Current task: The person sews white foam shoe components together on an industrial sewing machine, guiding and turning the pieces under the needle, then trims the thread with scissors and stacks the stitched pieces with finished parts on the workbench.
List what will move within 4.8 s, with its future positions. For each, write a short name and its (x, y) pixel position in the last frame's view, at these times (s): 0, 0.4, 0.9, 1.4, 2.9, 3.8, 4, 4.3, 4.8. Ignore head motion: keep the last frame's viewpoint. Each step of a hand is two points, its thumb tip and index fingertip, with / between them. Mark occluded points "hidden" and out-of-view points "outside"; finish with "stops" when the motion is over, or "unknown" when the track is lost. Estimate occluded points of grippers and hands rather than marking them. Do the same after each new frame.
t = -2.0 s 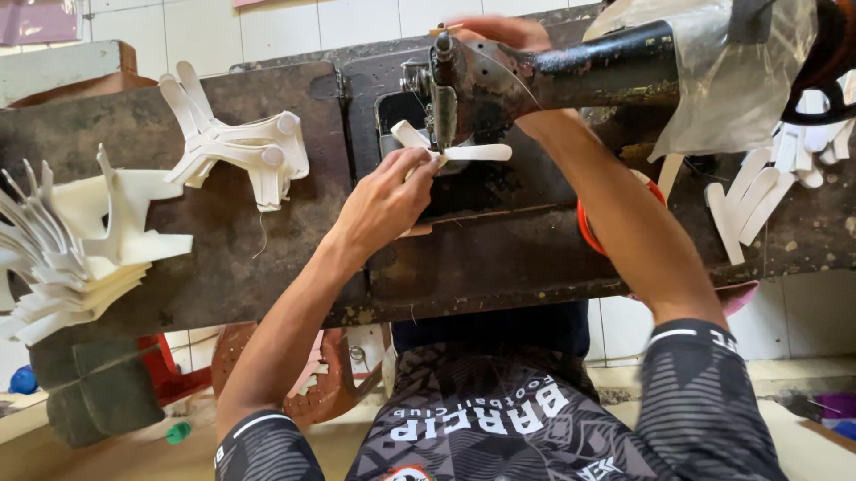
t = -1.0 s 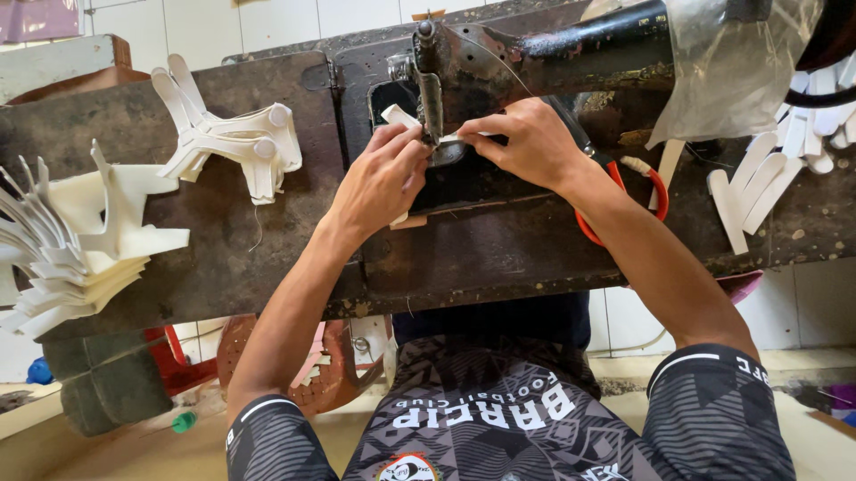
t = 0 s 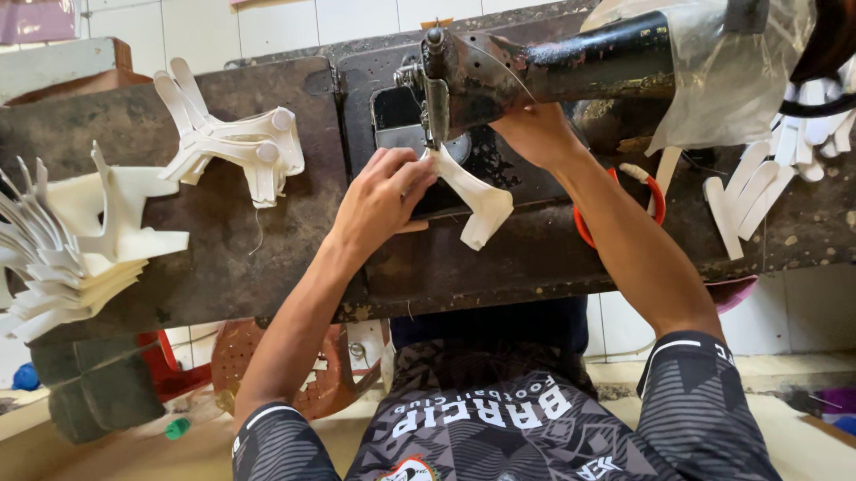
white Y-shaped foam piece with strap: (459, 180) (465, 175) (468, 171) (466, 169) (449, 156) (452, 151) (451, 152) (451, 151) (404, 123)
left hand: (431, 182)/(430, 164) (435, 176)/(431, 164) (435, 168)/(431, 153) (432, 166)/(429, 152) (418, 155)/(416, 145) (414, 148)/(413, 142) (414, 149)/(414, 142) (414, 149)/(415, 140) (443, 180)/(423, 175)
right hand: (473, 107)/(470, 73) (484, 114)/(479, 79) (477, 111)/(473, 102) (476, 110)/(469, 107) (478, 110)/(477, 111) (474, 108)/(466, 100) (474, 107)/(464, 93) (472, 107)/(465, 98) (477, 99)/(476, 79)

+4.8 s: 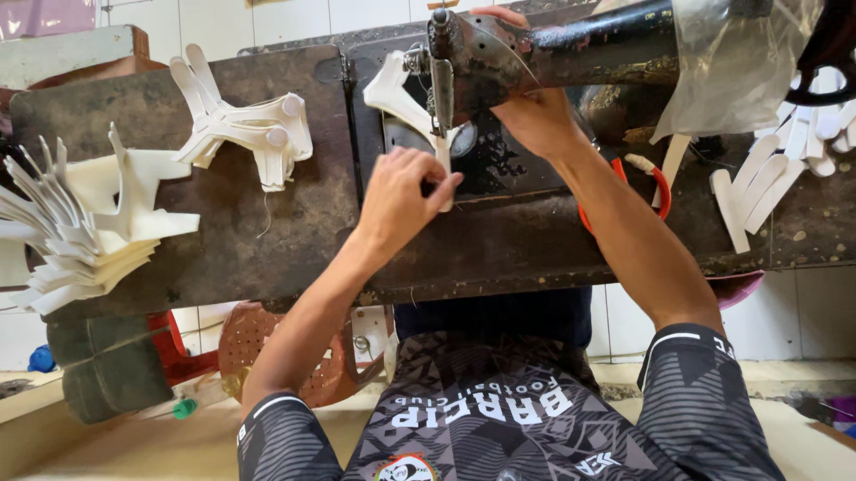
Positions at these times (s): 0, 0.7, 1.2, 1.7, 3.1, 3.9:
white Y-shaped foam piece with strap: (412, 111) (412, 101) (411, 73) (398, 48) (343, 174) (472, 231)
left hand: (449, 169)/(429, 163) (439, 169)/(427, 119) (436, 164)/(429, 116) (438, 150)/(434, 115) (434, 168)/(421, 138) (458, 187)/(441, 149)
right hand: (485, 88)/(485, 68) (471, 165)/(461, 151) (472, 165)/(459, 151) (491, 106)/(492, 107) (479, 113)/(476, 108) (484, 123)/(482, 127)

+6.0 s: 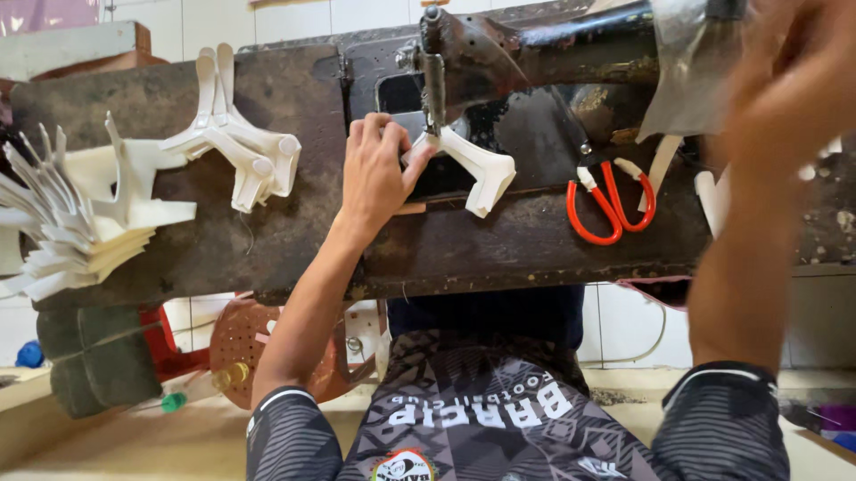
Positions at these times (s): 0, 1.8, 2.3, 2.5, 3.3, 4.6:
white Y-shaped foam piece with strap: (457, 150) (398, 175) (374, 152) (373, 149) (376, 132) (379, 113)
black sewing machine handwheel: hidden (814, 31) (774, 48) (774, 48) (774, 48) (817, 48)
left hand: (430, 150)/(403, 146) (379, 180)/(367, 185) (352, 153)/(331, 155) (409, 170)/(391, 150) (437, 184)/(429, 164) (427, 184)/(438, 142)
right hand: (765, 14)/outside outside (749, 69)/(761, 57) (640, 414)/(634, 388) (455, 146)/(462, 138) (841, 68)/(847, 38)

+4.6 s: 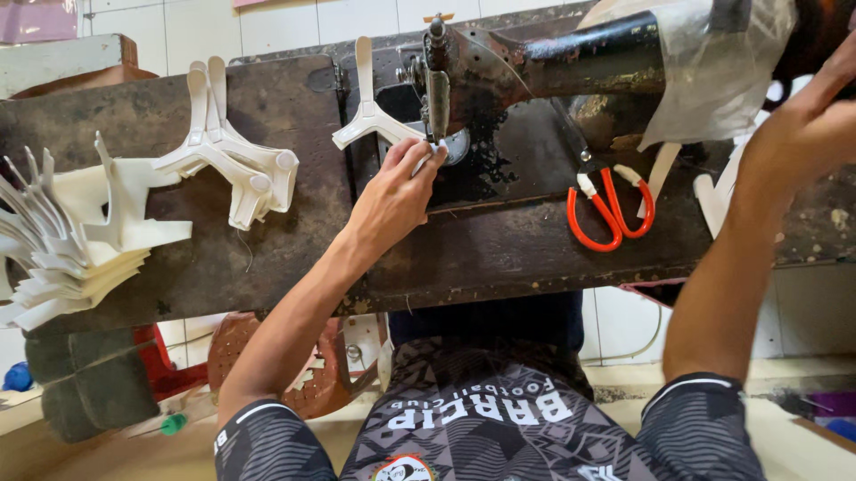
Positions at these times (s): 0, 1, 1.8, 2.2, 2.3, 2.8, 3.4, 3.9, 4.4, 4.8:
white Y-shaped foam piece with strap: (377, 123) (380, 103) (411, 200) (422, 204) (433, 208) (493, 129) (408, 119) (365, 138) (363, 180) (358, 137)
black sewing machine handwheel: (816, 51) (790, 75) stops
left hand: (427, 193)/(438, 151) (425, 175)/(421, 153) (425, 165)/(419, 144) (420, 163)/(407, 137) (422, 166)/(409, 138) (428, 178)/(412, 162) (419, 155)/(421, 128) (427, 177)/(422, 164) (455, 181)/(429, 157) (435, 174)/(416, 141)
right hand: (840, 71)/(845, 41) (479, 113)/(474, 88) (470, 140)/(470, 127) (434, 235)/(436, 209) (449, 225)/(451, 204) (501, 110)/(509, 101) (478, 114)/(470, 100) (475, 115)/(465, 102) (473, 116)/(467, 108) (471, 112)/(464, 100)

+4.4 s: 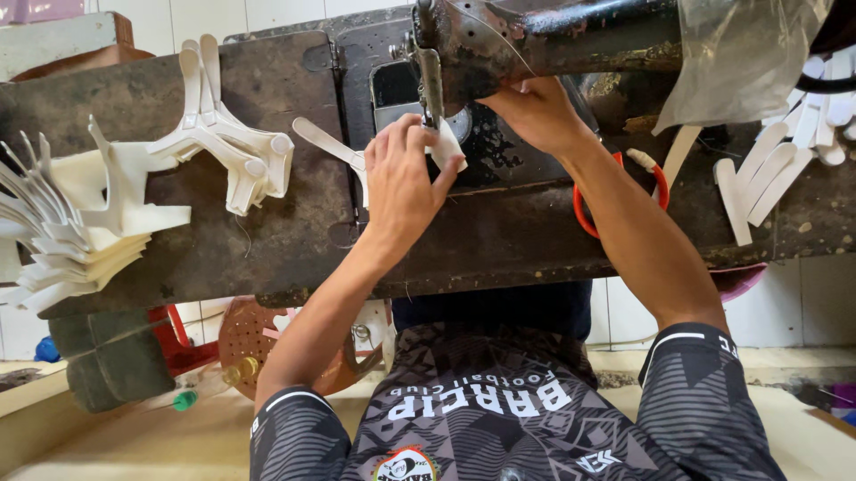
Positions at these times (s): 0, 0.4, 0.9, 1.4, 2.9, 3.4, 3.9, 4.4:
white Y-shaped foam piece with strap: (361, 162) (356, 116) (363, 81) (362, 72) (373, 52) stops
white U-shaped foam piece: hidden hidden hidden hidden (76, 190) (63, 188) (433, 194) (467, 194)
fanned stack of white foam cutouts: (75, 220) (75, 220) (75, 220) (75, 220) (65, 206) (8, 217) (50, 210) (50, 210)
black sewing machine handwheel: (829, 40) (829, 40) (827, 36) hidden hidden hidden hidden outside
left hand: (458, 162)/(430, 137) (437, 154)/(417, 120) (426, 134)/(414, 100) (409, 151)/(399, 121) (37, 234)/outside (48, 236)/outside (437, 213)/(432, 188) (438, 183)/(444, 159)
right hand: (478, 92)/(471, 84) (475, 88)/(468, 75) (808, 3)/outside (683, 31)/(698, 19) (72, 191)/(89, 180) (107, 177)/(108, 159) (445, 222)/(447, 196) (475, 163)/(474, 145)

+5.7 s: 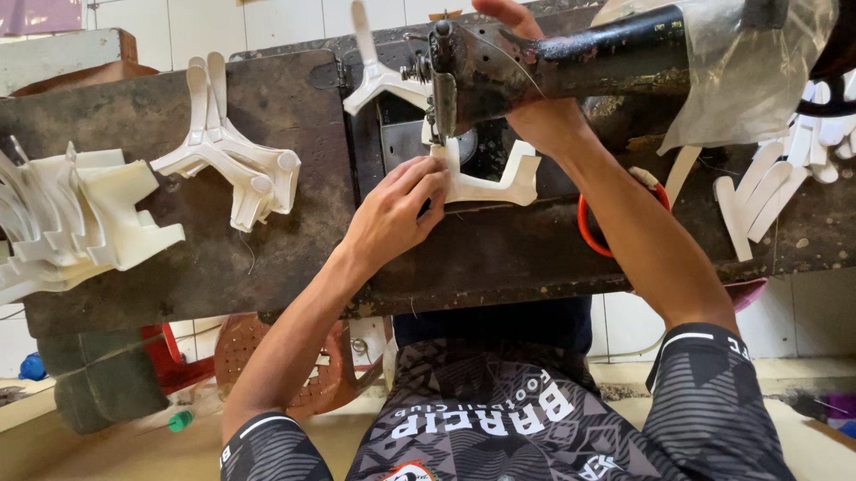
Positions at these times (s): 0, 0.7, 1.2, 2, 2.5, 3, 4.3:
white Y-shaped foam piece with strap: (381, 80) (381, 80) (381, 80) outside (250, 67) (196, 128) (198, 122)
white U-shaped foam piece: (488, 187) (487, 178) (486, 171) (473, 161) (473, 161) (473, 161) (500, 138)
red-handled scissors: (605, 187) (605, 187) (605, 177) (528, 158) (569, 178) (582, 166) (619, 180)
left hand: (441, 195)/(445, 177) (438, 184)/(441, 171) (436, 173)/(427, 160) outside (183, 25)/(175, 33) (291, 155)/(253, 117) (484, 164)/(481, 130)
right hand: (474, 77)/(483, 12) (563, 177)/(577, 131) (607, 218)/(629, 171) (501, 191)/(548, 166) (548, 201)/(577, 161) (575, 190)/(601, 151) (483, 156)/(484, 139)

